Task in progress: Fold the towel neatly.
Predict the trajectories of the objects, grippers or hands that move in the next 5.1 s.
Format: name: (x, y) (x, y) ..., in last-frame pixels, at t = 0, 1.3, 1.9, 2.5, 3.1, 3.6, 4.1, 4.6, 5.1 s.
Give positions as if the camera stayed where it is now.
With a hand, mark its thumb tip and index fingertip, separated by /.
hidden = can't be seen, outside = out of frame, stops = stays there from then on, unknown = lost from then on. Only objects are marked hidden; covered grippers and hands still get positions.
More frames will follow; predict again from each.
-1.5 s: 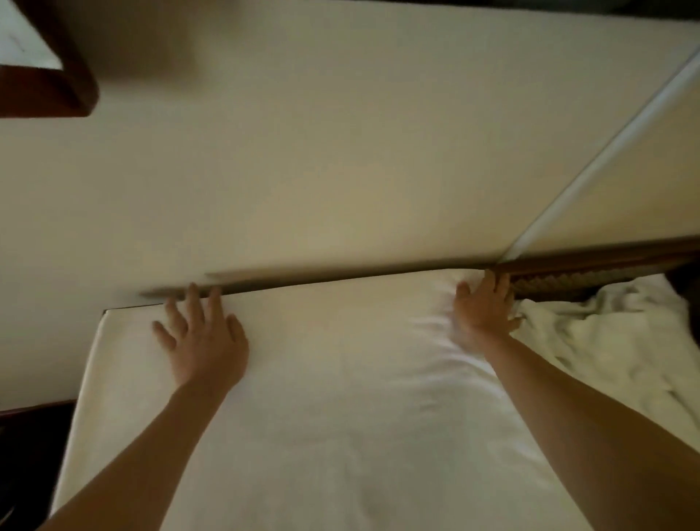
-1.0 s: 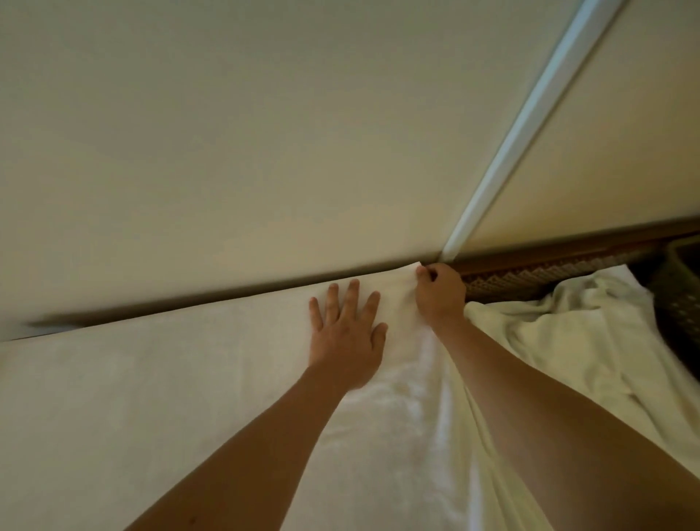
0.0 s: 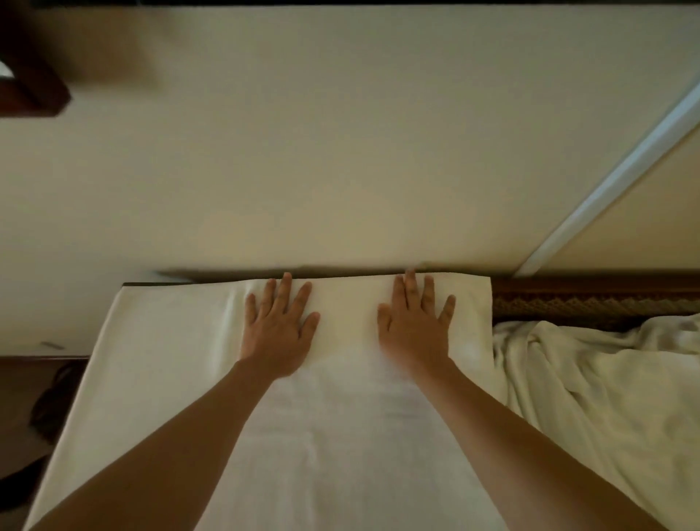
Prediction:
white towel with gold hotel lettering: (306, 482) outside outside outside (351, 483) (348, 462) (346, 472) (346, 493) (350, 505)
left hand: (314, 314)/(305, 281) (91, 329)/(84, 338) (3, 299)/(5, 306) (279, 270)/(282, 268) (311, 298)/(322, 284) (288, 285)/(286, 276) (257, 296)/(256, 294) (266, 329)/(262, 351) (255, 336)/(251, 346)
right hand: (387, 304)/(405, 274) (8, 469)/(63, 456) outside (315, 388)/(314, 438) (443, 318)/(451, 335) (444, 285)/(446, 304) (448, 288)/(456, 305) (456, 325)/(461, 347) (462, 327)/(465, 342)

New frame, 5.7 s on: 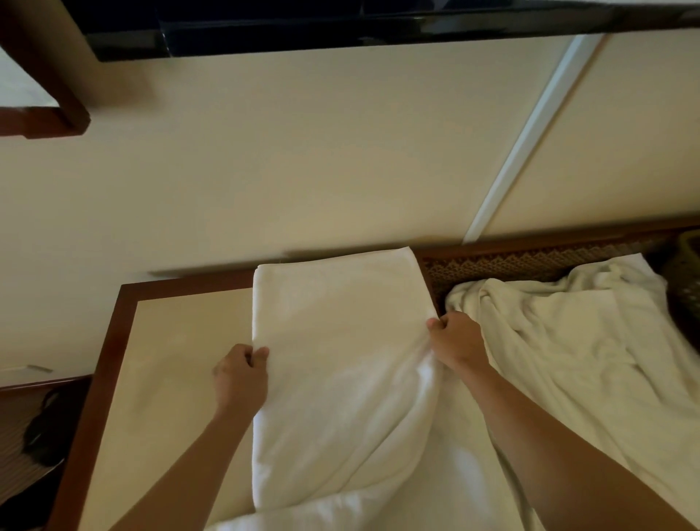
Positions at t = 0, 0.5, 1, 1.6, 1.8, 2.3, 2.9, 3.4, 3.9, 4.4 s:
white towel with gold hotel lettering: (350, 443) (352, 451) (350, 459) (366, 500) outside outside outside outside (391, 530) outside
left hand: (258, 349)/(258, 362) (259, 384)/(262, 400) (254, 403)/(255, 434) outside/(252, 507) outside outside outside outside outside outside
right hand: (436, 320)/(440, 338) (444, 345)/(454, 364) (431, 368)/(445, 381) (442, 444)/(457, 414) (404, 520)/(415, 520) outside outside outside outside outside

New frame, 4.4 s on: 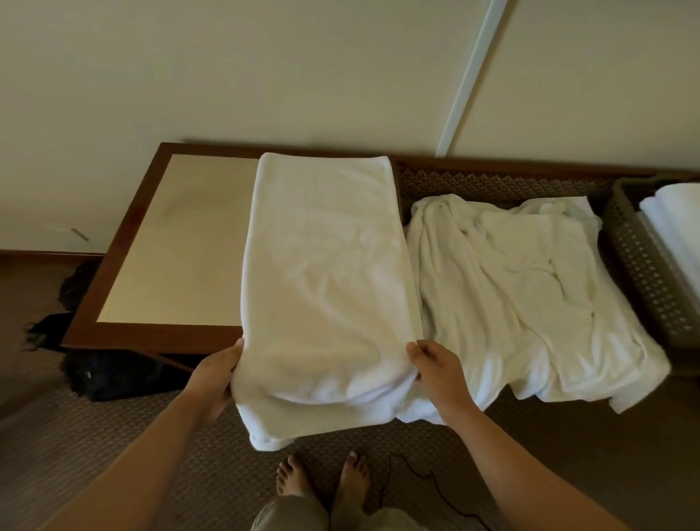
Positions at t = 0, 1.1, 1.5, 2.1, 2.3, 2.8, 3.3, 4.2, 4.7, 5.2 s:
white towel with gold hotel lettering: (328, 301) (326, 296) (324, 300) (326, 299) (326, 297) (321, 296) (322, 294) (315, 289) (315, 291) (320, 292)
left hand: (242, 340)/(261, 342) (244, 353)/(241, 363) (231, 360)/(233, 365) (238, 346)/(228, 348) (238, 346)/(229, 345) (234, 330)/(226, 338) (238, 303)/(233, 313) (231, 252)/(231, 271) (236, 248)/(228, 262) (279, 255)/(272, 232)
right hand: (409, 344)/(407, 357) (410, 360)/(407, 362) (410, 362)/(408, 370) (414, 351)/(416, 358) (413, 348)/(422, 366) (405, 339)/(415, 360) (408, 312)/(405, 334) (398, 275)/(393, 288) (398, 271)/(396, 274) (359, 258)/(373, 234)

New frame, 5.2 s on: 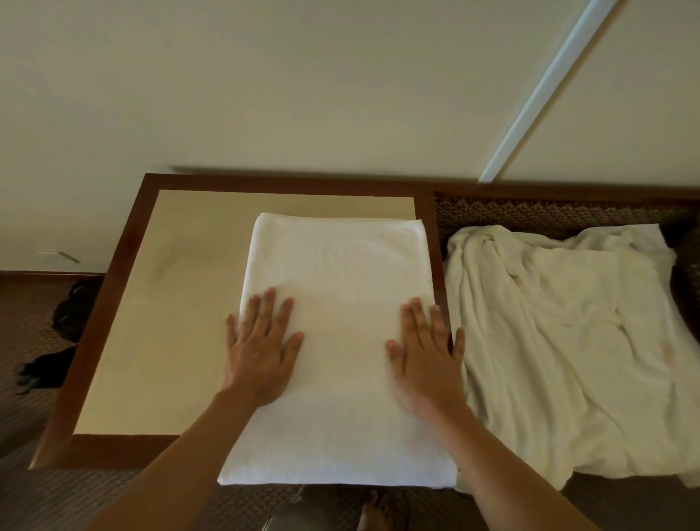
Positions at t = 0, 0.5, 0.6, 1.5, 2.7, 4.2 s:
white towel with gold hotel lettering: (341, 361) (341, 361) (341, 361) (328, 302) (317, 341) (317, 364)
left hand: (295, 334)/(285, 299) (326, 284)/(318, 252) (310, 271)/(297, 240) (295, 194)/(281, 173) (303, 285)/(295, 256) (228, 501)/(237, 487)
right hand: (396, 339)/(412, 304) (357, 287)/(363, 253) (387, 268)/(398, 239) (375, 198)/(388, 175) (351, 274)/(366, 243) (413, 480)/(419, 506)

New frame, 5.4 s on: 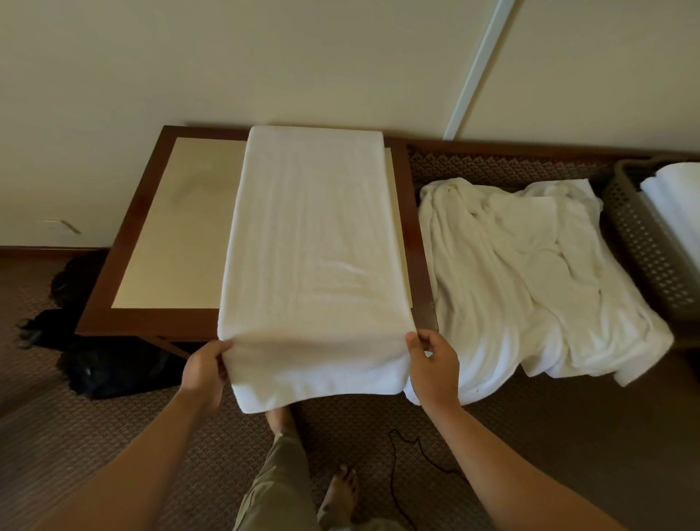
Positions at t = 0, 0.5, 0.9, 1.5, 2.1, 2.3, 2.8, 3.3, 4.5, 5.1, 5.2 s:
white towel with gold hotel lettering: (317, 268) (318, 264) (318, 266) (319, 278) (318, 289) (318, 282) (312, 283) (314, 242) (315, 236) stops
left hand: (228, 343)/(237, 339) (241, 359)/(243, 352) (241, 374)/(241, 369) (225, 392)/(213, 378) (220, 405)/(228, 386) (210, 381)/(222, 357) (203, 354)/(217, 355) (223, 242)/(226, 258) (244, 249)/(234, 227) (246, 295)/(242, 265) (250, 324)/(237, 279)
right hand: (410, 333)/(406, 336) (398, 351)/(395, 345) (394, 355)/(394, 343) (410, 390)/(410, 371) (416, 385)/(406, 368) (413, 361)/(408, 342) (403, 347)/(420, 369) (397, 251)/(396, 266) (385, 252)/(397, 233) (366, 303)/(380, 269) (365, 329)/(383, 277)

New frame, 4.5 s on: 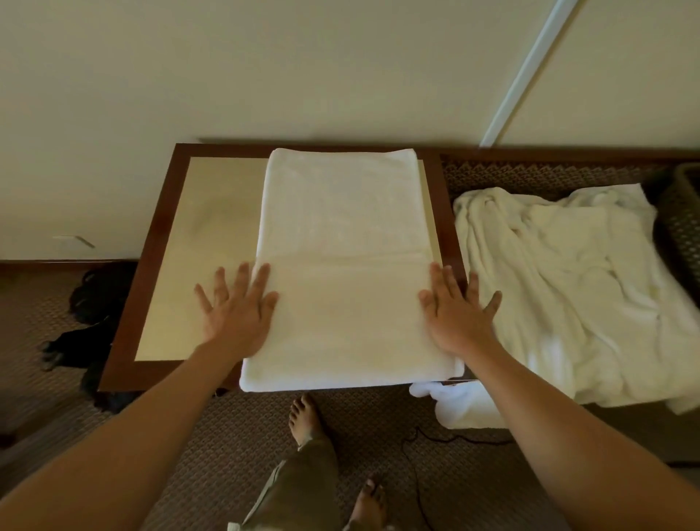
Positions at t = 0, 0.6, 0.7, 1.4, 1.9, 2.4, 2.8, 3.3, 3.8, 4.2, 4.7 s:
white towel with gold hotel lettering: (346, 268) (346, 268) (346, 268) (352, 317) (346, 309) (344, 283) (333, 255) (293, 269) (296, 275) (301, 282) (319, 293)
left hand: (272, 292)/(260, 264) (280, 351)/(271, 311) (285, 385)/(268, 330) (234, 408)/(235, 404) (209, 285)/(223, 293) (254, 202)/(257, 227) (277, 167)/(271, 163) (219, 251)/(224, 262) (245, 257)/(220, 259) (250, 242)/(236, 254) (288, 254)/(267, 246)
right hand: (427, 291)/(438, 266) (411, 356)/(423, 312) (410, 385)/(427, 322) (460, 411)/(464, 388) (464, 303)/(460, 293) (423, 224)/(425, 233) (416, 228)/(432, 234) (328, 224)/(347, 248) (329, 249)/(342, 263) (311, 242)/(355, 257) (340, 276)/(350, 276)

